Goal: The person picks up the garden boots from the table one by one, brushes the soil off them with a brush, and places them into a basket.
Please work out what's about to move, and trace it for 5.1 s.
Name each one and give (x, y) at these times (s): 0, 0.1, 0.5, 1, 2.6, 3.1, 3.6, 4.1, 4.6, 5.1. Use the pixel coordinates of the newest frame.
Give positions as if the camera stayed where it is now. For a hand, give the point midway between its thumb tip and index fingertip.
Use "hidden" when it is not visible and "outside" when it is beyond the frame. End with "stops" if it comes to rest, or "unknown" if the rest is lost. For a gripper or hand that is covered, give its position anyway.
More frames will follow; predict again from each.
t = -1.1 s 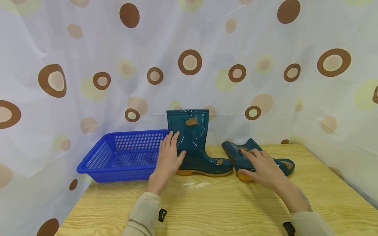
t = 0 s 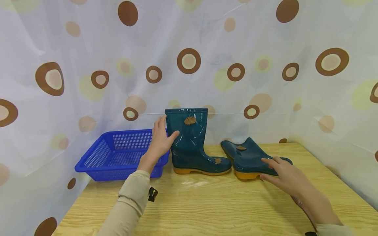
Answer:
pink cleaning brush: (305, 207) (305, 207) (305, 207) (305, 207) (305, 207) (305, 206) (304, 200) (303, 193) (303, 187) (302, 180)
right hand: (261, 167) (263, 168) (271, 172) (280, 177) (299, 193) (299, 191) unknown

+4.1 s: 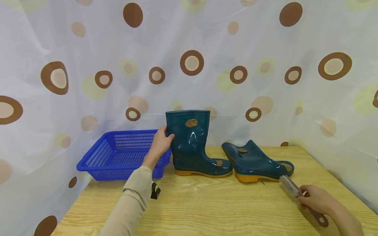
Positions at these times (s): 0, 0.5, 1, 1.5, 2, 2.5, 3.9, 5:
teal rubber garden boot: (191, 147) (191, 147) (193, 148) (194, 150) (194, 152) (194, 153) (197, 163) (194, 168)
pink cleaning brush: (305, 197) (304, 190) (304, 184) (301, 174) (294, 165) (283, 160) (243, 147) (227, 147)
left hand: (177, 129) (177, 130) (180, 129) (182, 132) (183, 135) (184, 137) (181, 145) (178, 151)

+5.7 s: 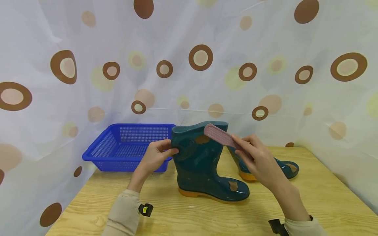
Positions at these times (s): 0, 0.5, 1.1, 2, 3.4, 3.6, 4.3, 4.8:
pink cleaning brush: (233, 143) (231, 146) (229, 146) (227, 147) (226, 149) (227, 149) (223, 148) (222, 152)
right hand: (237, 145) (236, 148) (235, 147) (233, 148) (233, 151) (234, 150) (230, 150) (228, 153)

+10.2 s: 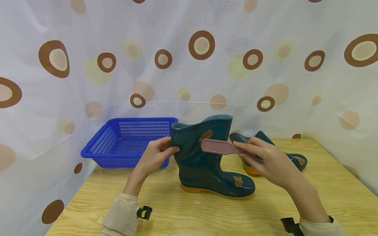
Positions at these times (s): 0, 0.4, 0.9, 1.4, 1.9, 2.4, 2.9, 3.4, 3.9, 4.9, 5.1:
pink cleaning brush: (232, 149) (239, 147) (225, 146) (233, 144) (236, 144) (234, 144) (228, 148) (233, 147) (236, 147) (232, 147) (235, 146)

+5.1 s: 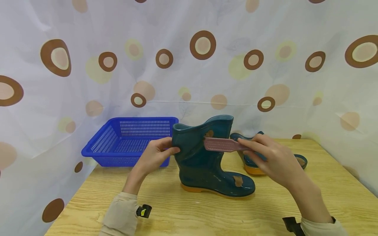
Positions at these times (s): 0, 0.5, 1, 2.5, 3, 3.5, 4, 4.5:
pink cleaning brush: (236, 146) (243, 144) (244, 148) (244, 142) (250, 139) (235, 143) (243, 143) (244, 144)
right hand: (244, 147) (251, 146) (252, 149) (252, 145) (256, 143) (244, 146) (249, 147) (252, 147)

